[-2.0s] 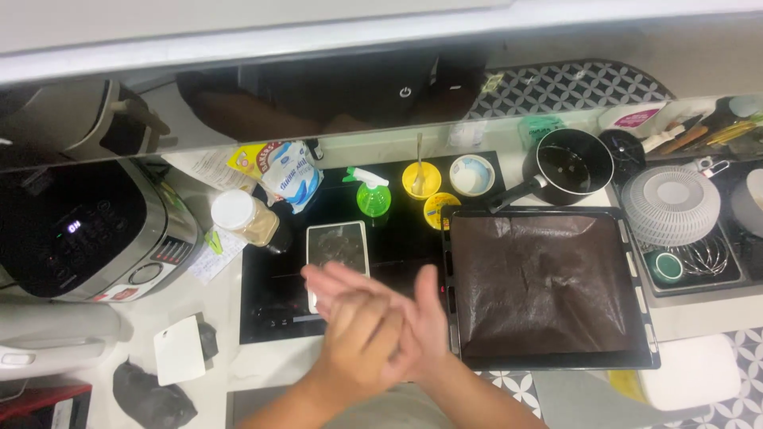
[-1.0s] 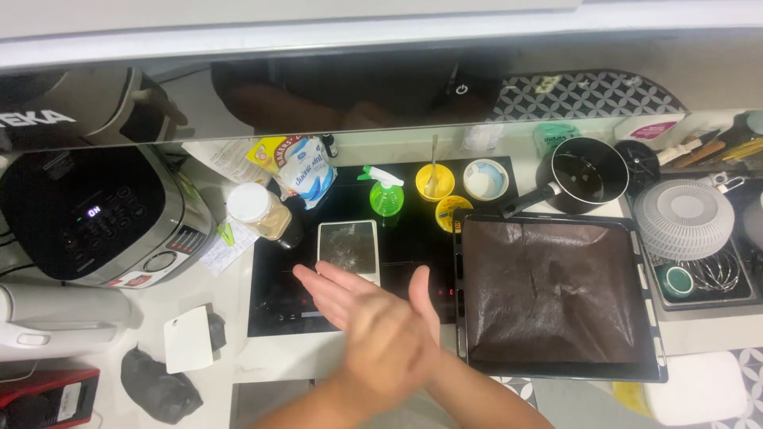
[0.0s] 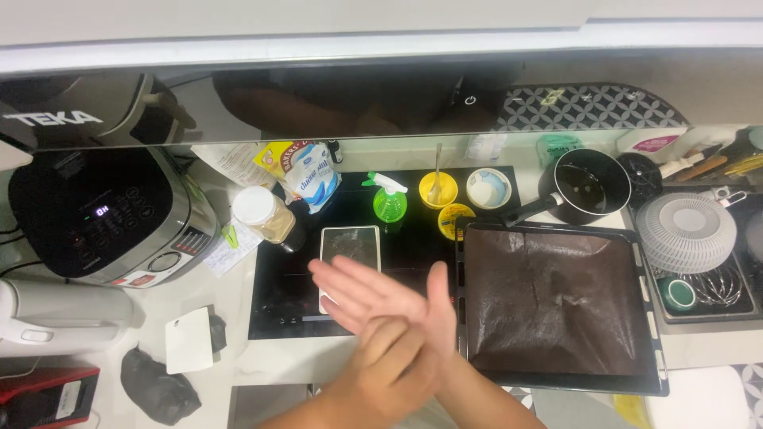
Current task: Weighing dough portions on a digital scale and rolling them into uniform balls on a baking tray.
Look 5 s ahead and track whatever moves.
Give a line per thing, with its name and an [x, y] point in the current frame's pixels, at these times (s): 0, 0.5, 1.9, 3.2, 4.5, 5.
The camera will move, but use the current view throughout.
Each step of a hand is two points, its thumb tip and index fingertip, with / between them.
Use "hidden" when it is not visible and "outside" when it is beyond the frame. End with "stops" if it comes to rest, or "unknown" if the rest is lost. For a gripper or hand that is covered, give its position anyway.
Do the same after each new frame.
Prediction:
white plastic dough scraper: [188, 341] [188, 341] [188, 341] [191, 337] [184, 361] [183, 373]
dark gray dough ball: hidden hidden [487, 289] [501, 259] stops
dark gray dough ball: hidden hidden hidden hidden [307, 259] [341, 252]
dark gray dough lump: [217, 331] [217, 331] [217, 331] [217, 331] [217, 331] [194, 340]
left hand: [431, 359]/[423, 345] [420, 354]/[417, 336] [503, 299]/[502, 282] [189, 328]/[153, 329] [172, 353]/[164, 342] [165, 361]/[168, 369]
right hand: [444, 260]/[336, 264] [432, 263]/[328, 270] [534, 291]/[509, 287] [288, 328]/[285, 322] [278, 277]/[276, 247] [197, 335]/[194, 317]

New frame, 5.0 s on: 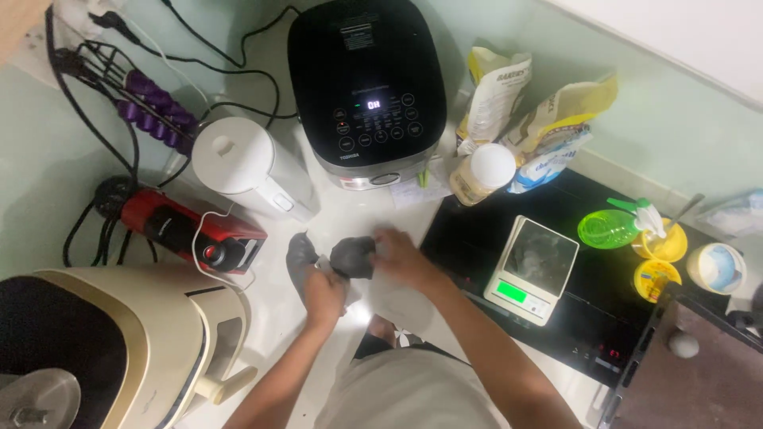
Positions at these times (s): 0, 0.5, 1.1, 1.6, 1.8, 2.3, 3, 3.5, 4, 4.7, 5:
white plastic dough scraper: [339, 284] [319, 290] [392, 273] [398, 309] [399, 277] [397, 270] [406, 286] [403, 257] [386, 312] [390, 259] [395, 273]
left hand: [336, 269]/[332, 275] [317, 281]/[312, 289] [385, 267]/[375, 261] [389, 302]/[383, 278] [389, 273]/[378, 265] [382, 262]/[368, 257] [390, 280]/[377, 274] [393, 256]/[379, 253] [374, 303]/[365, 292] [385, 260]/[372, 258] [381, 264]/[367, 257]
right hand: [376, 263]/[378, 244] [378, 282]/[361, 237] [396, 273]/[395, 266] [525, 271]/[561, 247] [442, 262]/[442, 242] [417, 274]/[418, 261] [523, 278]/[534, 256] [405, 273]/[403, 258] [558, 264]/[571, 250] [392, 264]/[392, 254] [408, 267]/[408, 255]

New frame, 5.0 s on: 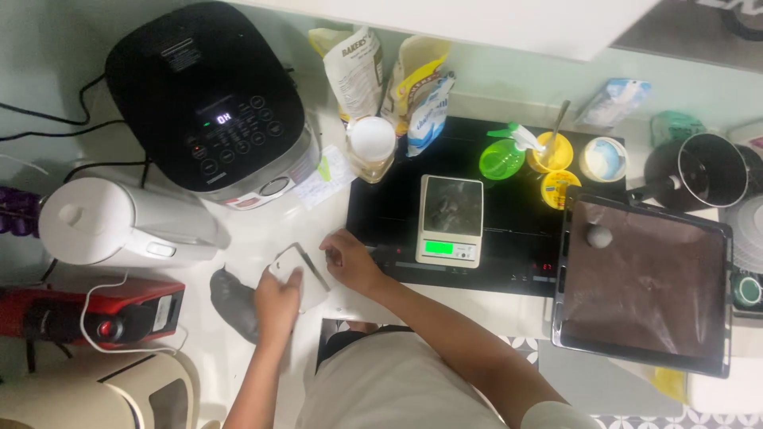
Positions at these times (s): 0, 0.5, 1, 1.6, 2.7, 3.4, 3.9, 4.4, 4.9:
white plastic dough scraper: [300, 274] [296, 286] [276, 268] [319, 274] stops
dark gray dough ball: [449, 207] [449, 207] [449, 207] [465, 211] hidden hidden hidden [548, 288] hidden
left hand: [299, 269]/[285, 267] [297, 279]/[284, 277] [276, 260]/[252, 263] [460, 215]/[460, 203] [521, 296]/[520, 283] [550, 296]/[559, 292] [569, 299]/[576, 282] [561, 281]/[560, 270] [567, 322]/[578, 309]
right hand: [329, 261]/[324, 249] [364, 245]/[361, 234] [316, 281]/[305, 270] [483, 224]/[489, 219] [577, 207]/[444, 218] [609, 197]/[488, 201] [615, 210]/[481, 207] [632, 209]/[495, 206] [621, 210]/[483, 212]

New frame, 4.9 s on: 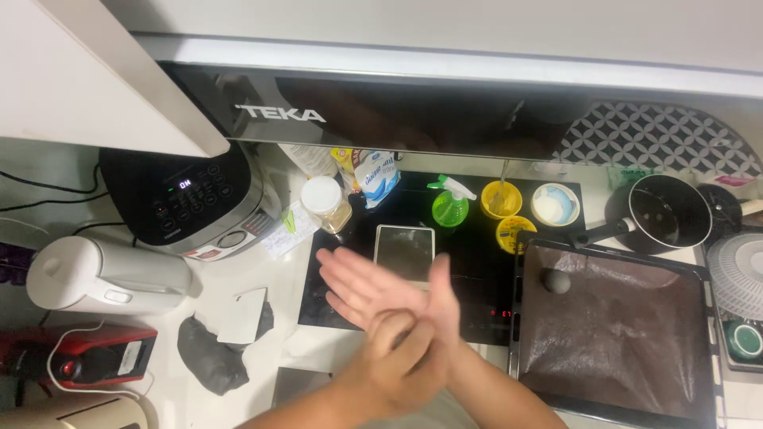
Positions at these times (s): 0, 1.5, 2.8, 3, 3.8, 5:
left hand: [431, 361]/[429, 347] [436, 344]/[432, 331] [419, 349]/[415, 342] [425, 350]/[416, 341] [422, 359]/[417, 354] [412, 340]/[404, 330]
right hand: [453, 252]/[336, 256] [443, 257]/[330, 259] [436, 248]/[323, 257] [430, 254]/[314, 264] [438, 258]/[320, 267] [447, 256]/[330, 261]

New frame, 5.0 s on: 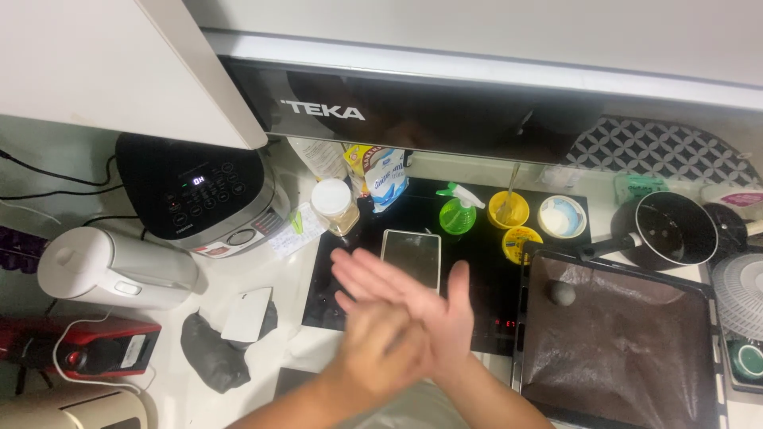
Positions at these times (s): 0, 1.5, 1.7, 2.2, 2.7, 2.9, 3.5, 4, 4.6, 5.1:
left hand: [425, 340]/[419, 329] [399, 425]/[396, 413] outside/[400, 426] outside outside/[615, 421] outside/[620, 428] outside/[602, 423] outside/[596, 418] [543, 386]/[535, 389] [538, 395]/[539, 380]
right hand: [463, 258]/[347, 258] [430, 321]/[323, 293] [437, 331]/[324, 300] [544, 326]/[424, 302] [652, 332]/[519, 310] [644, 336]/[516, 316] [622, 337]/[493, 321] [618, 339]/[486, 321] [556, 313]/[441, 312] [577, 299]/[460, 293]

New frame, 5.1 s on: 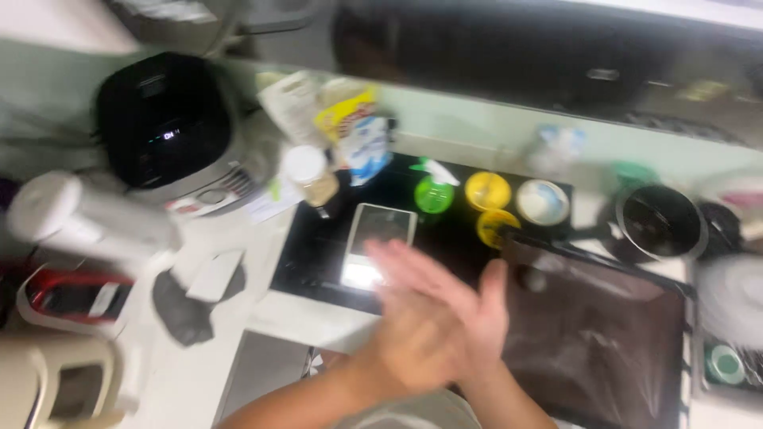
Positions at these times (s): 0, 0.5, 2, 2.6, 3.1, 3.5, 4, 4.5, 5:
white plastic dough scraper: [215, 276] [215, 276] [215, 276] [215, 276] [215, 276] [215, 276] [215, 276] [218, 273] [199, 274]
dark gray dough ball: hidden hidden hidden hidden [549, 342] [554, 358] [565, 353] [500, 355] hidden
left hand: [458, 357]/[458, 340] [525, 383]/[530, 374] [508, 390]/[512, 375] [509, 375]/[510, 357] [525, 379]/[529, 310] [539, 366]/[542, 352] [546, 372]/[553, 333] [220, 271]/[190, 267] [184, 273]/[170, 269]
right hand: [506, 262]/[389, 248] [579, 289]/[462, 254] [559, 298]/[440, 266] [531, 288]/[433, 260] [574, 292]/[479, 266] [595, 353]/[526, 335] [640, 376]/[595, 357] [379, 292]/[376, 286] [215, 288]/[197, 255]

